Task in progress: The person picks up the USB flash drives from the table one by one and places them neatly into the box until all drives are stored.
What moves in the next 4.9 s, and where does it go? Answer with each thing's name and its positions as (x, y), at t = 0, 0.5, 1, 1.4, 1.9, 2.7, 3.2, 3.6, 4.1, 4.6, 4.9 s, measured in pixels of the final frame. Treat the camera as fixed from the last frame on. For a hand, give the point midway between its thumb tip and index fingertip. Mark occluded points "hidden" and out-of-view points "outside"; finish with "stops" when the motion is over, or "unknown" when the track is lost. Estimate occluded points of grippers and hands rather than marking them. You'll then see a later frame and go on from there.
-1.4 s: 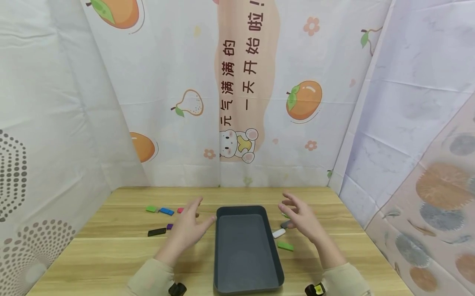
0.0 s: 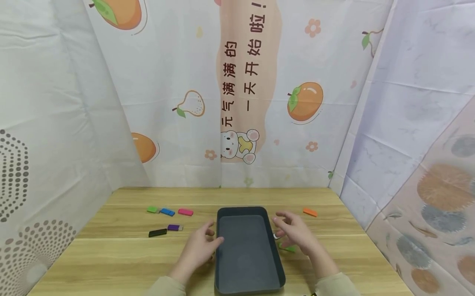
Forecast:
right hand: (273, 218) (272, 220) (274, 215) (281, 208) (292, 202) (305, 204) (308, 211) (307, 216) (308, 218) (312, 220) (312, 221)

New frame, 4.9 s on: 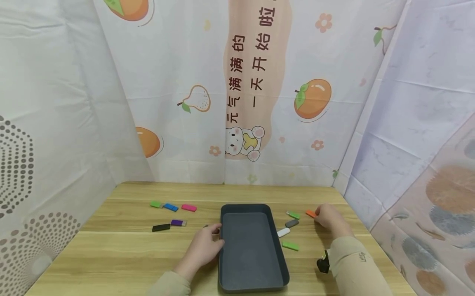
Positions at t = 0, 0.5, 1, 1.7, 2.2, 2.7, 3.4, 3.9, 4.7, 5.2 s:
orange USB flash drive: (312, 214) (313, 214) (309, 205) (295, 197) (286, 192) (273, 191) (254, 194) (246, 197) (236, 208) (232, 213)
right hand: (316, 220) (317, 221) (315, 211) (299, 204) (289, 198) (276, 196) (257, 199) (248, 202) (240, 212) (235, 217)

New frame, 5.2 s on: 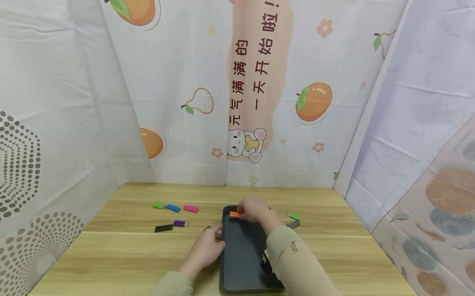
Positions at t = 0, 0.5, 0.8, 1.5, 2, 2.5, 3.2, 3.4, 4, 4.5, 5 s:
right hand: (238, 218) (236, 220) (235, 220) (233, 222) (233, 222) (234, 216) (241, 202) (244, 200) (265, 196) (278, 197) (288, 200)

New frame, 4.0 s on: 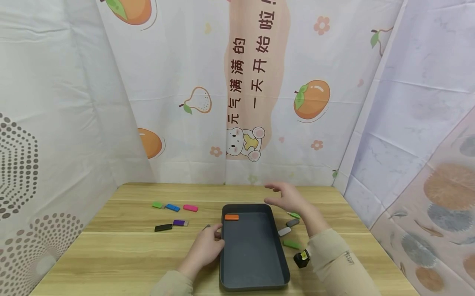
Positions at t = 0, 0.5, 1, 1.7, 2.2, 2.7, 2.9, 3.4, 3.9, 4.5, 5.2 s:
right hand: (264, 194) (277, 195) (287, 198) (295, 207) (296, 211) (297, 213) (297, 214) (297, 215) (296, 217) (298, 219) (300, 217)

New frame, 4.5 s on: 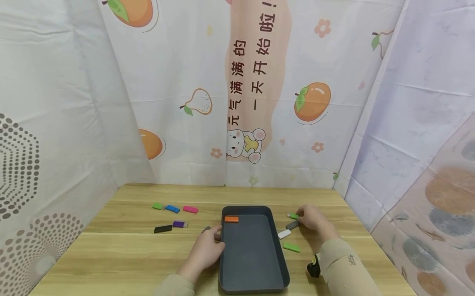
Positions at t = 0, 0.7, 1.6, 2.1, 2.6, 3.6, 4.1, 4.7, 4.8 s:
green USB flash drive: (293, 215) (296, 213) (292, 201) (285, 197) (277, 193) (260, 195) (251, 201) (242, 206) (241, 208)
right hand: (297, 221) (300, 219) (294, 206) (287, 201) (280, 198) (263, 200) (253, 206) (244, 210) (243, 211)

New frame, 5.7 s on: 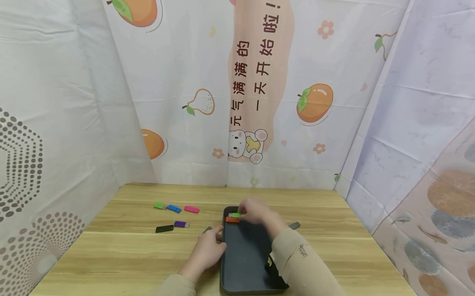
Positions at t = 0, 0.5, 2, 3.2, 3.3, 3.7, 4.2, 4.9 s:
right hand: (237, 219) (234, 223) (235, 226) (238, 209) (239, 207) (246, 203) (262, 199) (278, 203)

